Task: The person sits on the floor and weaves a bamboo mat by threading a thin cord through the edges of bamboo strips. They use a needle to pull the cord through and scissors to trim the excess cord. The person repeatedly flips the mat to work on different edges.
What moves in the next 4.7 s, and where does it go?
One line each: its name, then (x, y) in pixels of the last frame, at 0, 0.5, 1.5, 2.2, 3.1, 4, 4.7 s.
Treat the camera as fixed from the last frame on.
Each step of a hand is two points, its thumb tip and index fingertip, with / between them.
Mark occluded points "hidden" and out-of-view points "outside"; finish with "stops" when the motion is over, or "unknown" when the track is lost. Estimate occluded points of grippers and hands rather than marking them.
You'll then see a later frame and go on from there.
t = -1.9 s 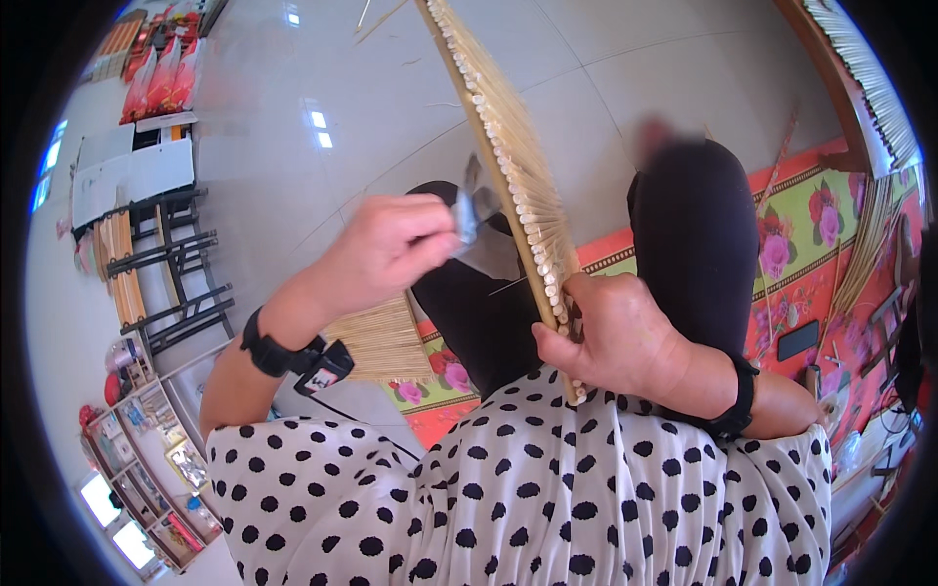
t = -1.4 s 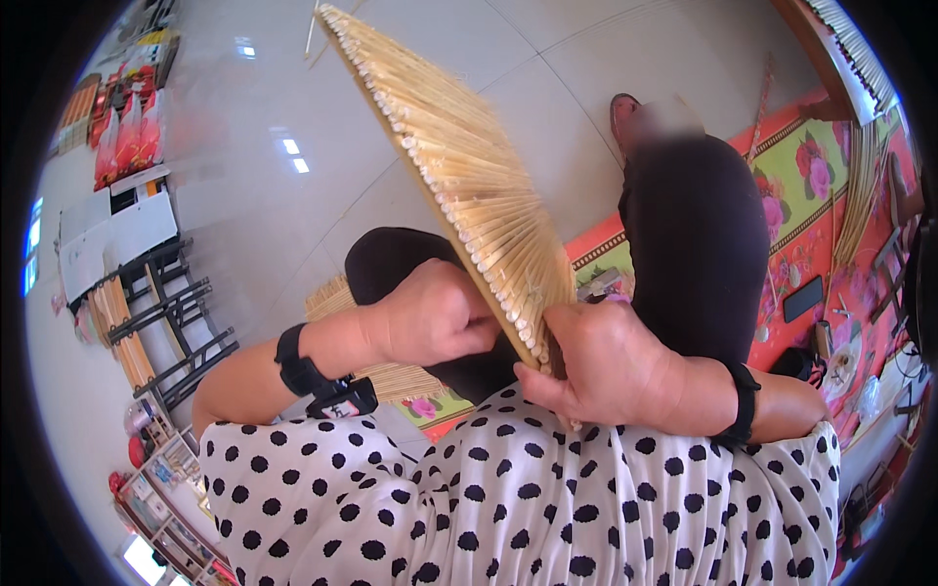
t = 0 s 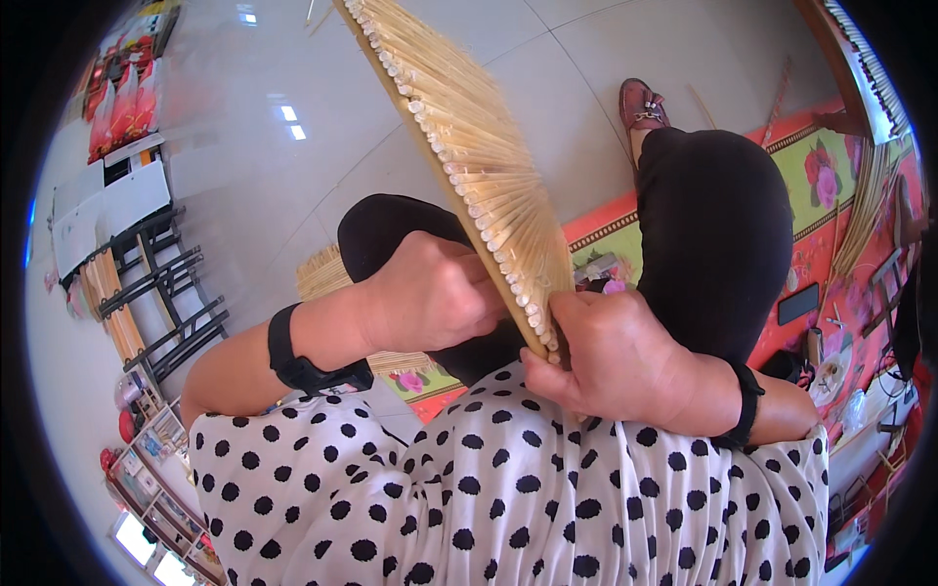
large bamboo strip mat: (476, 168) (501, 169) (547, 137) (539, 170) (479, 187) (474, 177) (469, 180)
small grey cloth: (491, 276) (494, 280) (454, 302) hidden hidden hidden hidden
left hand: (487, 308)/(494, 296) (460, 318)/(436, 320) (451, 305)/(459, 307) (411, 278)/(376, 242) (489, 293)/(501, 253) (469, 299)/(470, 265) (483, 293)/(459, 239)
right hand: (539, 355)/(569, 333) (553, 339)/(589, 318) (654, 223)/(669, 226) (630, 260)/(649, 257) (536, 395)/(566, 329) (540, 421)/(546, 316) (541, 425)/(545, 304)

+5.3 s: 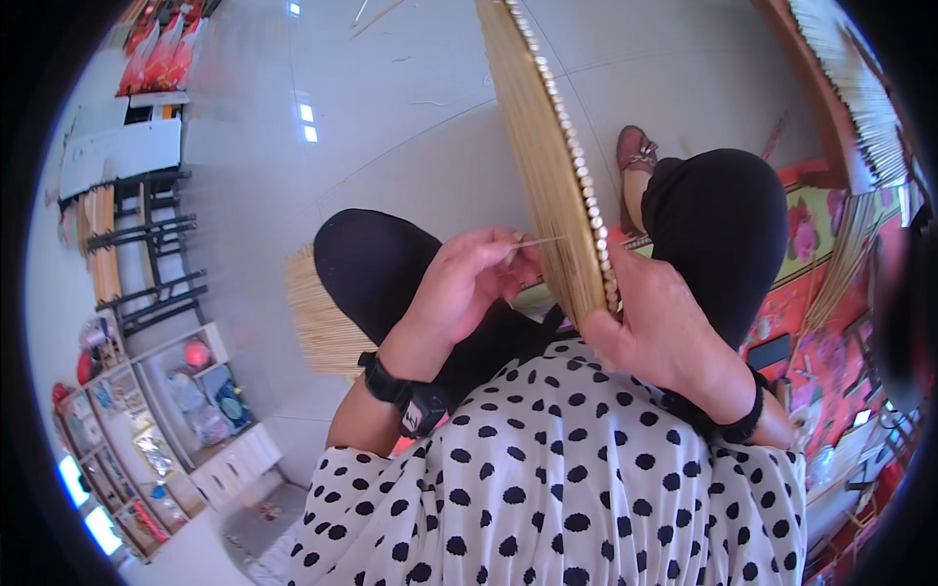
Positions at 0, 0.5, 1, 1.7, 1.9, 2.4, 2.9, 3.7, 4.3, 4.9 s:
large bamboo strip mat: (550, 161) (550, 153) (569, 165) (440, 190) (431, 189) (259, 251) (316, 274) (464, 243) (451, 249) (432, 249)
thin metal needle: (536, 242) (586, 218) (602, 224) (412, 244) hidden hidden hidden hidden hidden hidden
left hand: (500, 240)/(512, 255) (544, 183)/(556, 202) (561, 178)/(567, 206) (447, 232)/(438, 202) (417, 250)/(414, 210) (287, 375)/(248, 327) (310, 398)/(285, 327) (381, 326)/(400, 298) (401, 335)/(397, 291) (416, 351)/(417, 325)
right hand: (588, 306)/(597, 262) (604, 230)/(625, 222) (629, 240)/(648, 236) (487, 323)/(489, 270) (505, 292)/(513, 271) (533, 273)/(530, 263) (591, 477)/(573, 422) (489, 364)/(450, 353) (482, 350)/(449, 351) (467, 372)/(415, 362)

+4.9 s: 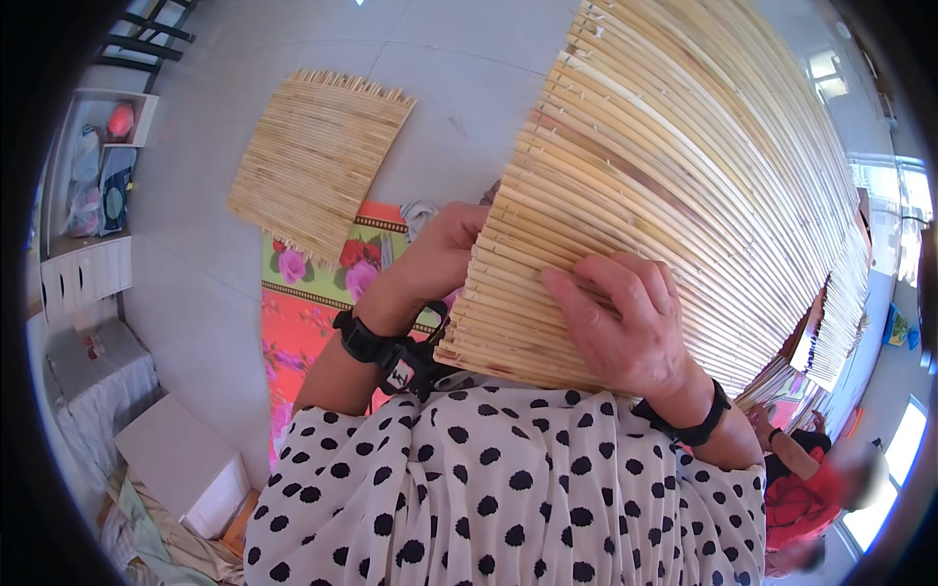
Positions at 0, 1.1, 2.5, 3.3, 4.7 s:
large bamboo strip mat: (667, 198) (671, 195) (672, 195) (662, 216) (662, 200)
green-handled scissors: (387, 252) (387, 252) (387, 252) (394, 266) (356, 266)
left hand: (517, 260)/(536, 235) (512, 254)/(539, 231) (441, 199)/(439, 168) (418, 290)/(418, 282) (365, 263)/(361, 257)
right hand: (579, 315)/(550, 274) (589, 312)/(560, 284) (584, 304)/(563, 272) (617, 296)/(602, 264) (592, 295)/(572, 262)

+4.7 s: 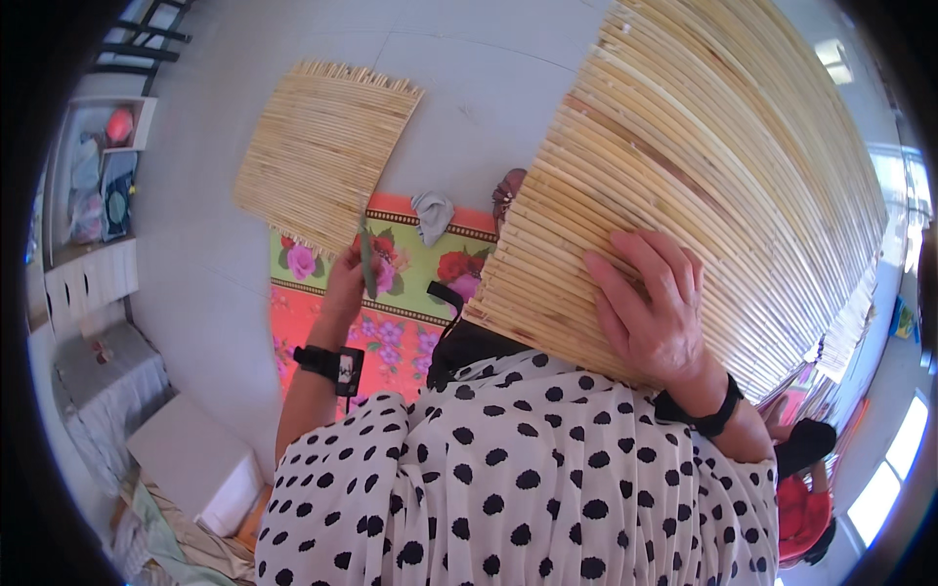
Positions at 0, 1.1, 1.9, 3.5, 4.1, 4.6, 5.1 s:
large bamboo strip mat: (689, 198) (690, 216) stops
green-handled scissors: (366, 261) (407, 264) (417, 261) (422, 252) (420, 231) (420, 227) (425, 216)
left hand: (376, 257)/(372, 251) (341, 278)/(355, 247) (370, 273)/(371, 242) (336, 262)/(359, 233) (331, 230)/(360, 191) (338, 230)/(357, 189) (346, 214)/(370, 174)

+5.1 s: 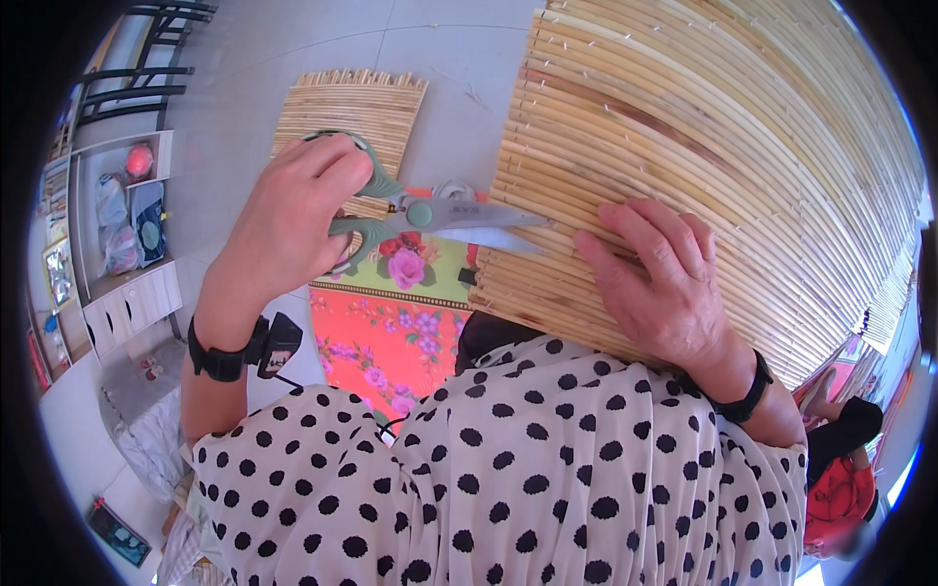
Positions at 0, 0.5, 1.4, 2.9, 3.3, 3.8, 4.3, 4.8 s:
large bamboo strip mat: (696, 173) (696, 174) (698, 166) (697, 149) (693, 156) (697, 143) (690, 175) (708, 163)
green-handled scissors: (416, 214) (412, 227) (446, 235) (416, 251) (416, 251) hidden hidden hidden
left hand: (341, 224)/(349, 184) (336, 229)/(338, 197) (388, 243)/(382, 213) (455, 203)/(450, 199) (474, 215)/(474, 211) (446, 183)/(444, 184) (436, 228)/(437, 214) (498, 247)/(518, 231)
right hand: (615, 275)/(591, 240) (614, 276)/(589, 240) (616, 268)/(593, 238) (654, 282)/(635, 237) (645, 283)/(623, 245) (627, 283)/(600, 242) (632, 274)/(605, 236) (619, 276)/(594, 243)

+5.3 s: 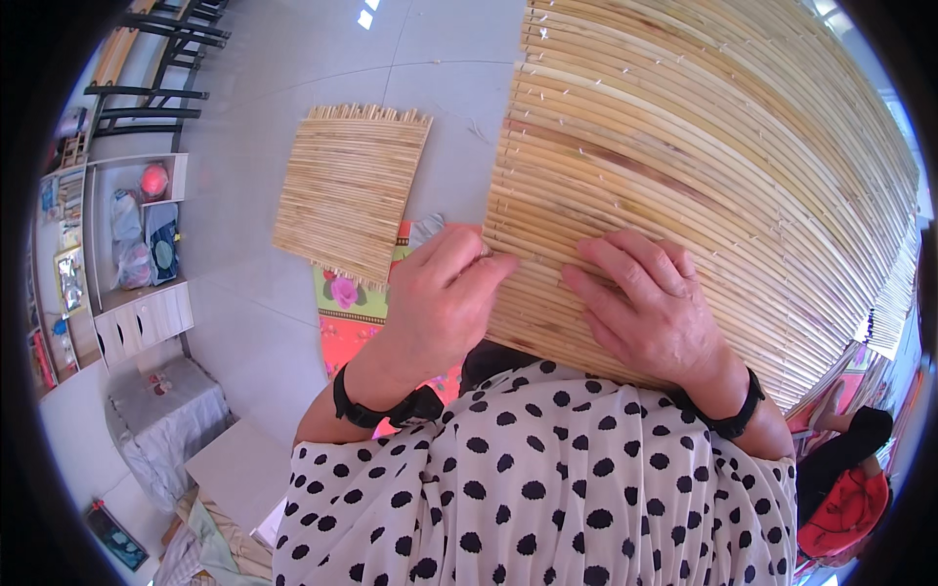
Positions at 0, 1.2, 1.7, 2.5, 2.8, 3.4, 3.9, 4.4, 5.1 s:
left hand: (489, 277)/(506, 262) (487, 274)/(503, 263) (495, 271)/(505, 258) (495, 269)/(509, 259) (489, 272)/(503, 260) (502, 269)/(514, 258) (495, 261)/(502, 252) (462, 230)/(460, 218) (542, 249)/(523, 203)
right hand: (604, 307)/(580, 275) (604, 308)/(580, 277) (605, 309)/(579, 275) (603, 306)/(581, 275) (604, 307)/(580, 275) (605, 308)/(580, 274) (607, 305)/(583, 273) (614, 294)/(581, 258) (584, 263)/(562, 238)

